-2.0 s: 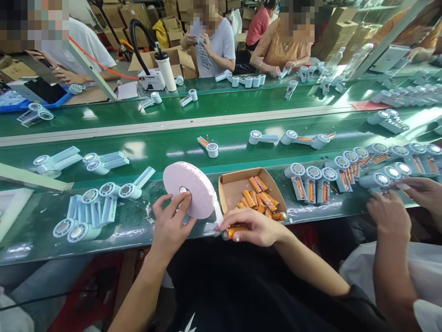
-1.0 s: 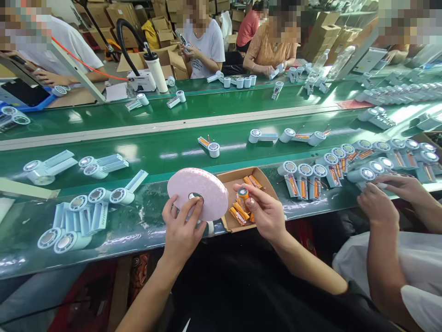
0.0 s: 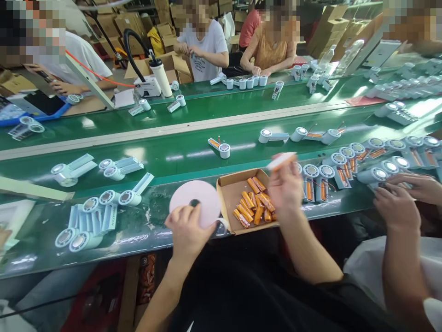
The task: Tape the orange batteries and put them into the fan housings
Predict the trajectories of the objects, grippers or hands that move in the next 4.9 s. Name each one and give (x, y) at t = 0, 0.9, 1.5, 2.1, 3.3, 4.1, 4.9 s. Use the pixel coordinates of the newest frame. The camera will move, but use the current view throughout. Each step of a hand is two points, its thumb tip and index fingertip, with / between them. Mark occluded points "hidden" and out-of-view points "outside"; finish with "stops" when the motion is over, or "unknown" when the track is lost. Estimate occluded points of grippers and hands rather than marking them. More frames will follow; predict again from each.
white double-sided tape roll: (195, 204) (174, 205) (174, 205) (174, 205) (196, 199) (180, 193) (192, 212)
orange battery: (282, 163) (335, 183) (213, 155) hidden (217, 143) stops
orange battery: hidden hidden hidden hidden (227, 186) (213, 194) (286, 175)
light blue fan housing: (271, 136) (280, 129) (204, 159) (209, 156) (210, 148) stops
left hand: (209, 217)/(199, 206) (268, 140)/(268, 139) (206, 161)/(206, 162) (210, 154)/(208, 152) (200, 219)/(197, 203) (181, 213)/(189, 196) (147, 194)/(144, 190)
right hand: (281, 164)/(285, 158) (332, 194)/(340, 188) (213, 157)/(207, 153) unknown

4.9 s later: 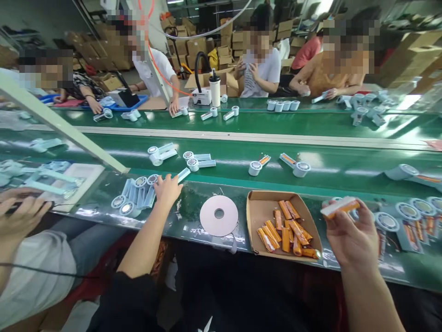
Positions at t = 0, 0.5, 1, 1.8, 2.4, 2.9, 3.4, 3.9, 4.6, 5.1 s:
white double-sided tape roll: (219, 215) (219, 215) (219, 215) (220, 215) (214, 198) (216, 207) (232, 215) (233, 214) (233, 208) (228, 219)
orange battery: (341, 208) (283, 165) (288, 168) (298, 173) stops
orange battery: hidden hidden hidden hidden hidden (274, 224) (289, 208) (285, 209) (275, 210) (330, 182)
light blue fan housing: (174, 181) (241, 164) (245, 167) (291, 167) stops
left hand: (183, 186)/(181, 181) (232, 170)/(238, 172) (248, 168)/(246, 165) (220, 222)/(223, 207) (216, 222)/(210, 203) (220, 224)/(214, 206) (232, 239)/(233, 218) (233, 239)/(238, 220) (232, 229)/(238, 216) (231, 235)/(227, 218)
right hand: (336, 213)/(353, 202) (280, 168)/(285, 161) unknown

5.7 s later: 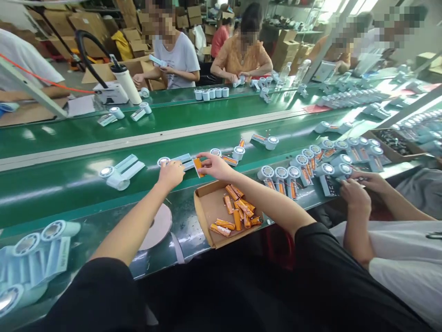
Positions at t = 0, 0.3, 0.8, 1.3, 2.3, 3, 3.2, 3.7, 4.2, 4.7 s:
white double-sided tape roll: (155, 226) (155, 226) (155, 226) (155, 226) (142, 222) (174, 219) (174, 221) (176, 226) (174, 217) (147, 232)
orange battery: (199, 167) (199, 166) (202, 165) (202, 169) (234, 161) stops
orange battery: hidden hidden hidden hidden hidden hidden (221, 205) (214, 207) (206, 211) (255, 172)
light blue fan housing: (182, 167) (187, 171) (192, 170) (194, 171) (226, 160) stops
left hand: (185, 172)/(188, 173) (188, 175)/(188, 177) (192, 166)/(194, 168) (194, 167)/(196, 163) (159, 243)/(142, 225) (183, 244)/(174, 222) (182, 245)/(175, 223) (177, 246)/(182, 228) (179, 234)/(187, 218) (158, 245)/(152, 231)
right hand: (197, 172)/(195, 159) (197, 169)/(195, 160) (200, 170)/(195, 165) (195, 170)/(197, 169) (222, 224)/(220, 220) (216, 219)/(209, 213) (218, 211)/(211, 203) (215, 214)/(214, 205) (204, 223)/(202, 213) (258, 167)/(258, 165)

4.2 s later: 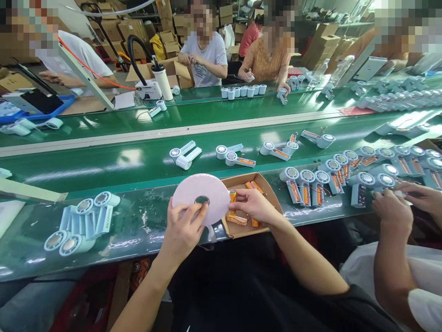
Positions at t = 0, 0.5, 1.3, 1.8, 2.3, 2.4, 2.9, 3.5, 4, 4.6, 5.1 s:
white double-sided tape roll: (201, 199) (172, 212) (176, 198) (176, 198) (176, 198) (176, 198) (176, 198) (166, 219) (164, 202) (197, 213) (201, 214)
orange battery: (233, 196) (280, 170) (271, 129) (247, 136) (245, 142) (245, 144) hidden hidden (288, 137) stops
orange battery: hidden (237, 220) (237, 220) (237, 220) (237, 220) (237, 220) (237, 220) (237, 220) (237, 220) (235, 199) (227, 208)
light blue fan housing: (227, 150) (227, 150) (237, 141) (238, 143) (239, 144) (239, 144) (255, 143) (256, 137) (280, 134) stops
left hand: (200, 218)/(209, 204) (179, 226)/(174, 213) (234, 153)/(233, 150) (237, 145)/(235, 142) (241, 143)/(238, 140) (241, 142)/(238, 140) (222, 158)/(222, 154) (167, 243)/(174, 224) (178, 223)/(169, 206) (191, 237)/(198, 217) (196, 237)/(203, 218)
right hand: (225, 211)/(222, 202) (283, 165)/(283, 164) (269, 130)/(275, 128) (243, 142)/(243, 140) (243, 148)/(241, 147) (242, 148)/(240, 148) (259, 149)/(253, 149) (248, 145)/(248, 143) (212, 287)/(222, 281) (235, 204)/(233, 199) (228, 223)/(228, 221)

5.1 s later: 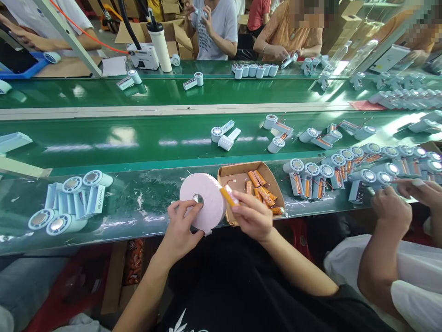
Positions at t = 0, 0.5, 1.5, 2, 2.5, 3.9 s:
white double-sided tape roll: (202, 201) (198, 191) (165, 189) stops
orange battery: (229, 196) (236, 188) (340, 180) (297, 151) (324, 149) (227, 140)
light blue fan housing: (228, 140) (228, 140) (245, 137) (256, 138) (227, 145) (216, 145)
left hand: (194, 223)/(202, 205) (199, 209)/(205, 197) (242, 146)/(238, 140) (250, 151)/(248, 144) (221, 154)/(221, 149) (217, 147)/(215, 143)
right hand: (230, 211)/(229, 209) (227, 198)/(226, 189) (322, 179)/(327, 170) (283, 151)/(287, 142) (300, 150)/(306, 139) (222, 143)/(221, 139)

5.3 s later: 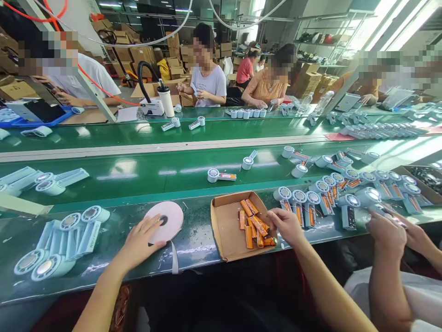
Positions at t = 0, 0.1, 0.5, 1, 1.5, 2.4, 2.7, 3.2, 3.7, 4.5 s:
white double-sided tape roll: (163, 221) (163, 219) (174, 209) (162, 213) (192, 218) (196, 218) (200, 231) (159, 221) stops
orange battery: hidden hidden hidden hidden (235, 212) (230, 217) (247, 199) (297, 212) (302, 212) (217, 181)
light blue fan housing: (249, 160) (249, 160) (249, 160) (249, 160) (249, 160) (249, 160) (249, 160) (249, 160) (287, 142) (203, 184)
left hand: (161, 240)/(164, 220) (159, 242)/(163, 224) (180, 227)/(177, 210) (183, 232)/(170, 217) (195, 242)/(193, 221) (198, 239)/(202, 224) (210, 249)/(203, 231) (240, 183)/(238, 175) (257, 168)/(255, 164) (215, 176)/(213, 173)
right hand: (265, 211)/(264, 221) (257, 213)/(254, 220) (199, 308)/(208, 313) (203, 297)/(213, 290) (234, 218)/(233, 213) (220, 229)/(217, 221) (246, 198)/(245, 194) (301, 214)/(304, 204) (321, 211)/(313, 207) (215, 184)/(212, 179)

